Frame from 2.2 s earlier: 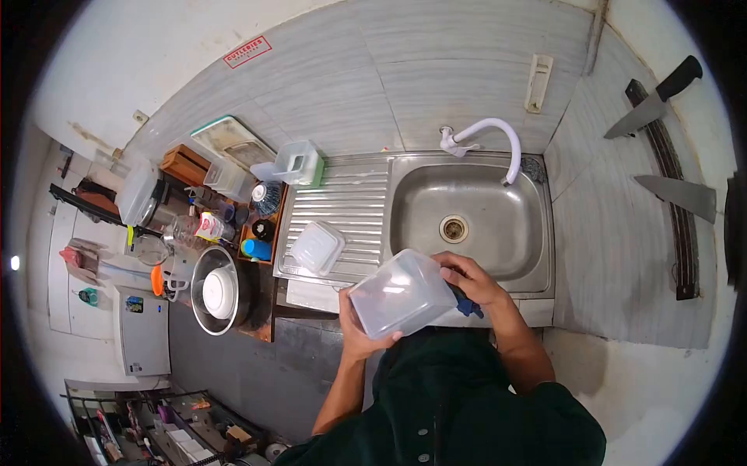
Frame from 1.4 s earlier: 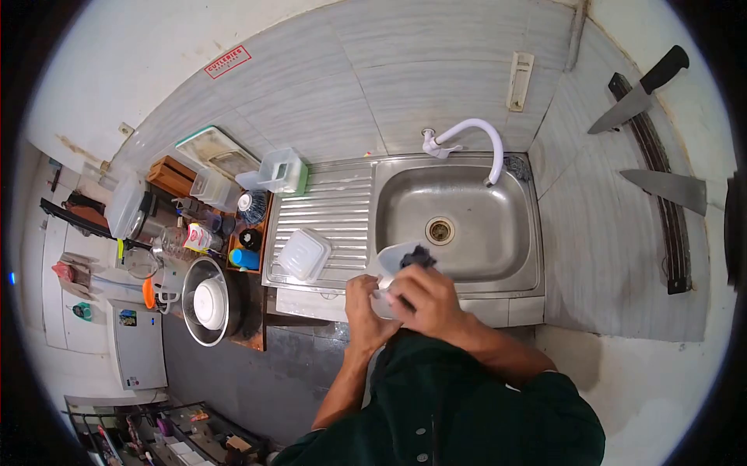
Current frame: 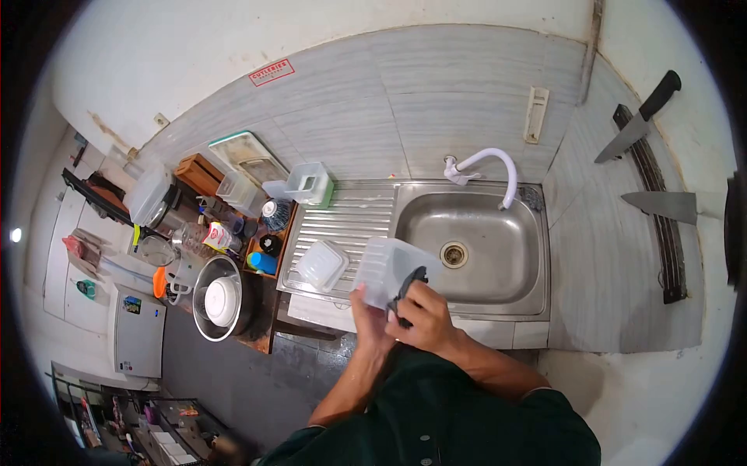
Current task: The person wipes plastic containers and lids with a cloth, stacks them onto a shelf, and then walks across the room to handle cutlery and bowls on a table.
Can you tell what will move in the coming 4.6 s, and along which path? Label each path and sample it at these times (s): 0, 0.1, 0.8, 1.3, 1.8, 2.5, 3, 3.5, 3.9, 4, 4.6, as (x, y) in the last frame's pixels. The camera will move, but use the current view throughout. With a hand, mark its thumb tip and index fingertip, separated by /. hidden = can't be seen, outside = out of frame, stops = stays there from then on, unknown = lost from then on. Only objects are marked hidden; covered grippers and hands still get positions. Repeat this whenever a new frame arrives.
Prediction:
clear plastic container: (394, 273) (380, 276) (298, 285) (223, 231) (211, 182) (221, 180) (224, 180) stops
dark blue cloth: (407, 291) (413, 281) (370, 315) (337, 295) (324, 286) (323, 288) (324, 289) (342, 303) (334, 300) stops
left hand: (358, 286)/(384, 277) (342, 285)/(373, 275) (273, 304)/(288, 294) (221, 239)/(218, 246) (217, 191)/(212, 192) (226, 188)/(221, 188) (231, 188)/(225, 188) (259, 207)/(255, 198) (314, 265)/(310, 253) (314, 264)/(310, 252) (308, 265)/(302, 254)
right hand: (392, 313)/(405, 314) (402, 305)/(413, 306) (365, 316)/(373, 311) (334, 293)/(340, 290) (323, 291)/(327, 289) (320, 293)/(325, 291) (320, 295)/(326, 292) (341, 297)/(348, 294) (329, 278)/(334, 275) (327, 276)/(333, 275) (332, 273)/(332, 273)

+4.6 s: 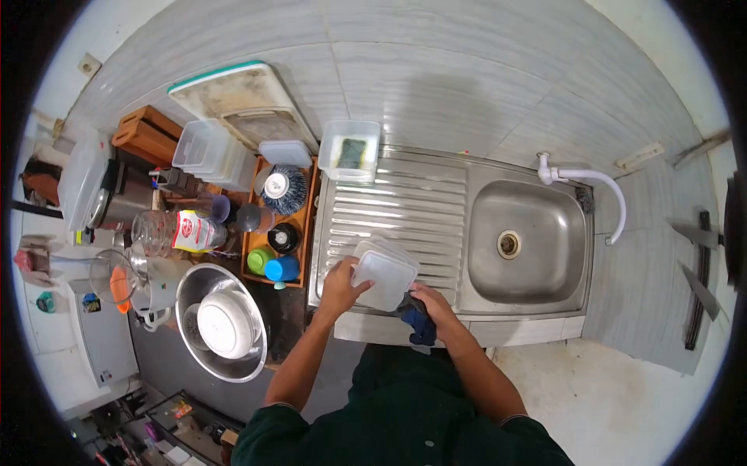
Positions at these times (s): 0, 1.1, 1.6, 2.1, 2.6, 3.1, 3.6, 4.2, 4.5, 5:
dark blue cloth: (418, 323) (554, 353) (560, 335) (561, 342) (561, 413) (600, 442) (612, 411) (561, 362) (590, 342) (557, 361)
large clear plastic lid: (383, 281) (517, 333) (536, 338) (518, 352) (520, 359) (529, 364) (537, 360) (540, 362) (558, 362) (548, 347)
left hand: (370, 281)/(356, 264) (508, 329)/(527, 311) (537, 342)/(546, 310) (522, 358)/(528, 322) (518, 373)/(530, 325) (519, 383)/(538, 333) (537, 384)/(541, 334) (535, 386)/(542, 315) (559, 379)/(558, 312) (536, 362)/(559, 314)
right hand: (412, 293)/(404, 288) (570, 334)/(556, 323) (573, 334)/(563, 327) (573, 334)/(557, 332) (565, 412)/(569, 400) outside/(597, 459) (597, 442)/(601, 434) (562, 373)/(558, 363) (589, 346)/(593, 333) (555, 359)/(566, 358)

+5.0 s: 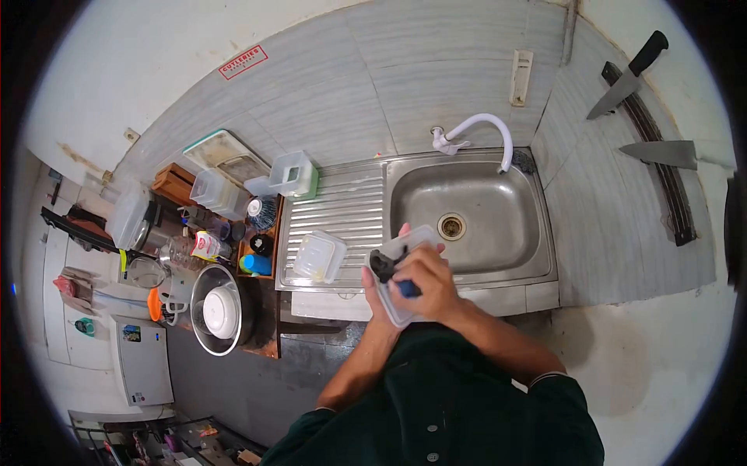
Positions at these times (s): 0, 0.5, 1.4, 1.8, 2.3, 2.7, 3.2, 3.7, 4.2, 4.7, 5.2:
dark blue cloth: (393, 274) (428, 245) (431, 250) (405, 258) (391, 273) (416, 265) (402, 302) (443, 242) (418, 249) (440, 293) (459, 285)
large clear plastic lid: (403, 270) (402, 279) (413, 285) (417, 298) (416, 267) (405, 268) (404, 256) (423, 295) (403, 289) (401, 253) (396, 281)
left hand: (359, 269)/(410, 237) (353, 268)/(400, 228) (378, 276)/(408, 223) (374, 269)/(416, 228) (361, 260)/(404, 213) (337, 271)/(393, 217) (342, 275)/(399, 208) (392, 307)/(414, 239) (363, 297)/(386, 229) (378, 248)/(364, 227) (361, 312)/(385, 215)
right hand: (398, 275)/(403, 269) (420, 256)/(422, 249) (420, 256)/(423, 248) (395, 262)/(397, 253) (383, 282)/(387, 274) (408, 267)/(416, 263) (405, 291)/(411, 291) (430, 236)/(439, 234) (411, 259)/(418, 256) (428, 295)/(433, 273) (450, 262)/(447, 256)

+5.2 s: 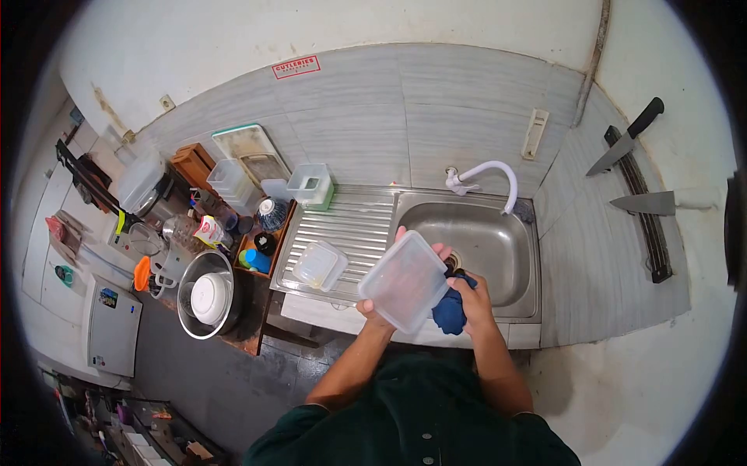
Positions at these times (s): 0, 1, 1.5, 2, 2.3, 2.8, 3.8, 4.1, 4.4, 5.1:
dark blue cloth: (453, 305) (405, 274) (411, 277) (442, 272) (441, 303) (463, 310) (337, 372) (328, 379) (323, 388) (409, 312)
large clear plastic lid: (404, 282) (394, 291) (404, 295) (413, 310) (414, 337) (433, 340) (353, 394) (332, 402) (327, 407) (394, 349)
left hand: (372, 301)/(403, 227) (364, 289)/(390, 239) (382, 294)/(398, 239) (423, 313)/(428, 263) (442, 330)/(448, 310) (450, 338)/(457, 318) (358, 386)/(376, 366) (333, 403)/(349, 374) (326, 404)/(343, 379) (385, 328)/(393, 326)
right hand: (448, 282)/(445, 278) (402, 260)/(411, 262) (415, 258)/(422, 257) (443, 283)/(444, 260) (445, 313)/(435, 301) (468, 309)/(476, 301) (338, 381)/(338, 372) (329, 376)/(331, 369) (320, 395)/(317, 390) (404, 322)/(406, 305)

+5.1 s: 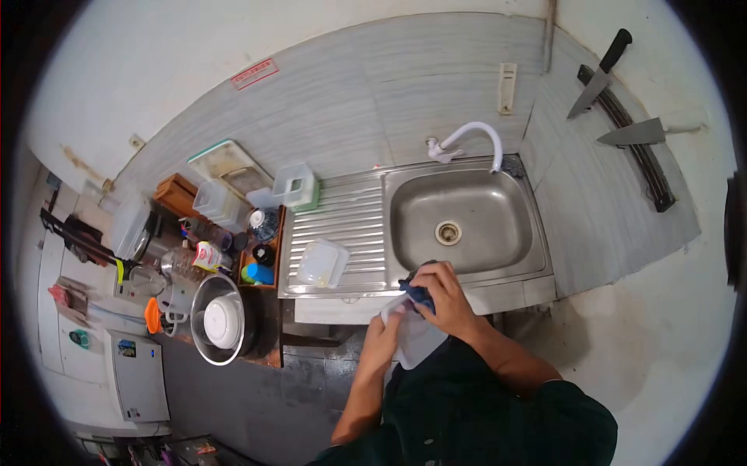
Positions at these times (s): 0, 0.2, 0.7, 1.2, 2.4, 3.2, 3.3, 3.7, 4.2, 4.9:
dark blue cloth: (419, 290) (450, 257) (469, 233) (471, 251) (474, 262) (463, 277) (459, 276) (473, 251) (440, 265) (322, 348)
large clear plastic lid: (413, 331) (430, 295) (433, 262) (423, 252) (431, 249) (423, 262) (415, 262) (387, 269) (433, 279) (351, 360)
left hand: (399, 311)/(407, 308) (410, 275)/(422, 276) (410, 244)/(420, 246) (391, 242)/(401, 241) (403, 258)/(409, 253) (418, 268)/(414, 252) (418, 276)/(399, 247) (394, 286)/(374, 259) (431, 295)/(435, 273) (329, 368)/(347, 344)
right hand: (416, 302)/(415, 284) (445, 261)/(452, 239) (470, 217)/(469, 211) (471, 231)/(456, 238) (464, 261)/(470, 257) (460, 280)/(458, 277) (461, 281)/(455, 276) (465, 259)/(467, 238) (431, 258)/(442, 252) (314, 349)/(320, 346)

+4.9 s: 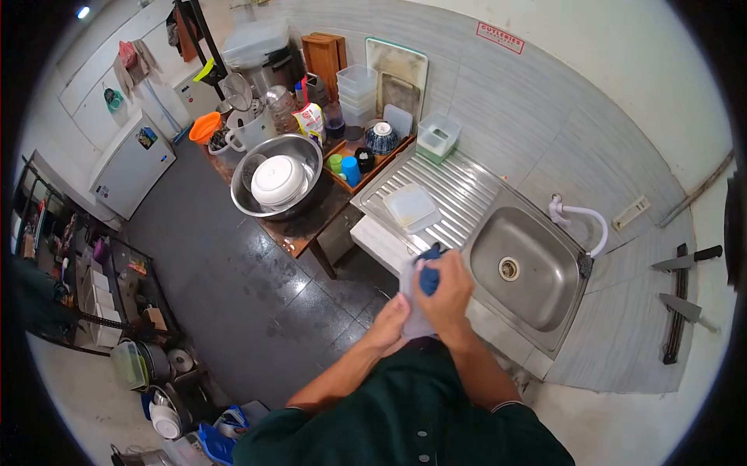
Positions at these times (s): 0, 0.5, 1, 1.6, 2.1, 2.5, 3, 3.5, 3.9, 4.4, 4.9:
dark blue cloth: (430, 271) (370, 291) (438, 293) (486, 282) (490, 269) (459, 247) (430, 239) (420, 230) (420, 232) (419, 232) (411, 248)
large clear plastic lid: (417, 301) (368, 320) (318, 267) (377, 191) (358, 115) (344, 84) (352, 77) stops
left hand: (397, 293)/(421, 285) (343, 309)/(373, 305) (294, 277)/(299, 259) (351, 200)/(355, 190) (346, 131)/(344, 125) (335, 87)/(331, 86) (342, 85)/(341, 83) (346, 82)/(340, 83) (348, 82)/(338, 82) (345, 82)/(337, 86) (402, 201)/(404, 190)
right hand: (420, 268)/(431, 269) (365, 293)/(375, 290) (434, 284)/(446, 284) (488, 269)/(496, 273) (493, 258)/(502, 264) (465, 237)/(472, 244) (433, 230)/(442, 236) (423, 223)/(432, 227) (422, 225)/(431, 229) (421, 225)/(431, 229) (417, 238)/(427, 234)

